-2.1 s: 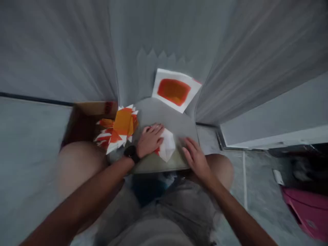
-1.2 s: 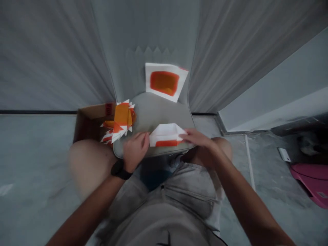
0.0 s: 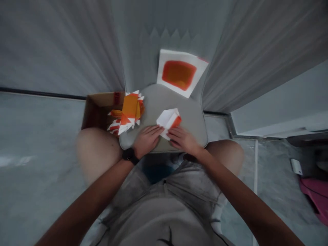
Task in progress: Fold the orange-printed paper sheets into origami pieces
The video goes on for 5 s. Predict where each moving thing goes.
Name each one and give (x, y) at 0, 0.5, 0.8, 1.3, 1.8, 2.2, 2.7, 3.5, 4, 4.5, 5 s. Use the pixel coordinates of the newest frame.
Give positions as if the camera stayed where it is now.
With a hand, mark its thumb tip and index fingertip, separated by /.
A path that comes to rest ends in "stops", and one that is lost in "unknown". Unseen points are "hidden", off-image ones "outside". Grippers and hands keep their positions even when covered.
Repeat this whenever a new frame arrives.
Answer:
orange and white folded paper sheet: (169, 122) (164, 120) (163, 120) (164, 125) (165, 130) (166, 130) (165, 128) (164, 129) (165, 129) (167, 132) (166, 133)
left hand: (156, 137)/(165, 130) (160, 141)/(166, 128) (161, 143)/(165, 129) (160, 148)/(166, 139) (157, 153)/(165, 144) (158, 153)/(167, 143) (159, 153)/(166, 142) (159, 155)/(166, 144) (159, 154)/(166, 142) (159, 153)/(166, 141) (152, 155)/(162, 145)
right hand: (169, 142)/(164, 137) (174, 140)/(165, 133) (178, 139)/(168, 132) (175, 146)/(169, 137) (169, 153)/(165, 147) (169, 151)/(165, 147) (165, 137)/(166, 138) (166, 147)/(162, 142) (168, 144)/(167, 136) (171, 148)/(166, 147) (165, 152)/(159, 150)

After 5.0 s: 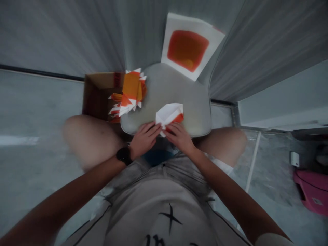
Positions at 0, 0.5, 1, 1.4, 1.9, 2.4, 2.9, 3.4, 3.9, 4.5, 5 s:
left hand: (154, 138)/(164, 128) (159, 134)/(161, 130) (158, 132)/(164, 126) (158, 143)/(166, 131) (161, 145)/(166, 131) (161, 145)/(166, 132) (161, 144)/(166, 132) (159, 146)/(164, 131) (160, 147)/(169, 136) (158, 126)/(158, 122) (158, 129)/(162, 124)
right hand: (166, 135)/(160, 133) (162, 129)/(164, 130) (164, 123)/(165, 124) (164, 122)/(165, 124) (164, 121)/(165, 124) (164, 121)/(165, 123) (166, 137)/(164, 127) (172, 138)/(170, 128) (171, 139)/(169, 128) (170, 126)/(170, 127) (169, 131)/(163, 125)

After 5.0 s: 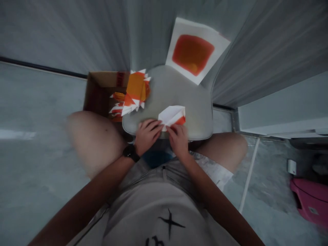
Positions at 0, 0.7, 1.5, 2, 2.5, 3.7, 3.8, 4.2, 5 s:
orange and white folded paper sheet: (172, 117) (171, 121) (169, 122) (169, 121) (170, 120) (172, 126) stops
left hand: (160, 130)/(164, 126) (155, 136)/(162, 125) (155, 134)/(161, 125) (154, 127)/(153, 118) (157, 124)/(160, 117) (158, 132)/(162, 129) (159, 129)/(161, 127) (158, 125)/(157, 126) (158, 126)/(155, 128)
right hand: (170, 132)/(165, 126) (186, 124)/(180, 118) (182, 123)/(179, 115) (182, 127)/(182, 117) (182, 126)/(181, 118) (186, 133)/(182, 130) (186, 129)/(183, 128) (184, 123)/(186, 127) (185, 125)/(187, 129)

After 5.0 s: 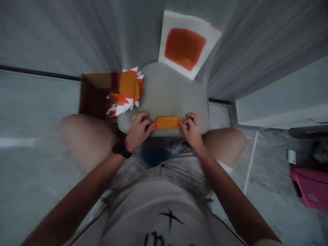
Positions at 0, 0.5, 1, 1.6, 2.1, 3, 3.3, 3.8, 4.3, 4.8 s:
orange and white folded paper sheet: (167, 123) (166, 123) (170, 122) (169, 144) (173, 135) (164, 127) (169, 123) (170, 113) (168, 107) (168, 108)
left hand: (154, 124)/(151, 126) (154, 125)/(158, 119) (161, 128)/(167, 123) (165, 145)/(164, 147) (174, 134)/(166, 138) (166, 122)/(165, 126) (170, 120)/(170, 123) (171, 106)/(169, 112) (169, 104)/(164, 110) (169, 104)/(169, 112)
right hand: (181, 122)/(184, 126) (180, 121)/(183, 122) (176, 129)/(173, 123) (181, 139)/(177, 140) (183, 132)/(183, 136) (169, 120)/(172, 124) (178, 115)/(180, 119) (179, 97)/(179, 107) (173, 98)/(173, 107) (175, 96)/(177, 109)

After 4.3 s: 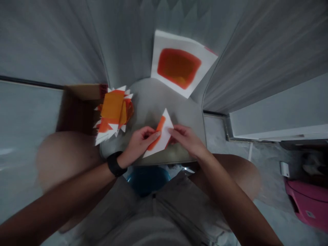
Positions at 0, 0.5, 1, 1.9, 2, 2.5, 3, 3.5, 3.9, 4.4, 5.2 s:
orange and white folded paper sheet: (160, 135) (161, 136) (158, 139) (152, 143) (151, 143) (152, 143) (155, 139) (156, 141) (157, 141) (160, 141) (157, 135)
left hand: (161, 132)/(157, 136) (161, 132)/(162, 139) (160, 123)/(162, 123) (156, 121)/(159, 120) (154, 119)/(159, 121) (152, 117)/(157, 120) (155, 121)/(157, 122) (159, 126)/(159, 125) (160, 128)/(160, 128) (161, 132)/(160, 133) (160, 129)/(158, 132)
right hand: (167, 127)/(167, 134) (169, 123)/(171, 136) (165, 127)/(163, 130) (159, 130)/(158, 137) (158, 131)/(157, 137) (159, 130)/(156, 132) (161, 128)/(159, 132) (162, 127)/(161, 133) (162, 128)/(161, 132) (164, 126)/(164, 132) (162, 127)/(165, 137)

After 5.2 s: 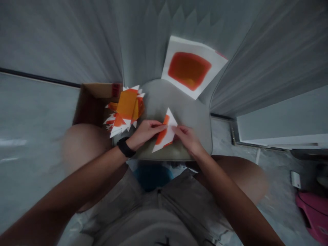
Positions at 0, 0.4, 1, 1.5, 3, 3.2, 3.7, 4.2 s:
orange and white folded paper sheet: (166, 132) (169, 130) (167, 123) (165, 115) (170, 124) (170, 126) (155, 149) (160, 153)
left hand: (169, 126)/(167, 129) (170, 127)/(167, 134) (168, 121)/(166, 128) (167, 123)/(165, 128) (168, 137)/(166, 138) (166, 139)/(165, 141) (155, 133)/(155, 134) (153, 130)/(154, 131)
right hand: (172, 124)/(173, 134) (174, 123)/(176, 133) (170, 127)/(169, 134) (164, 130)/(166, 133) (174, 132)/(172, 140) (174, 131)/(171, 137) (163, 154)/(161, 159) (170, 150)/(166, 157)

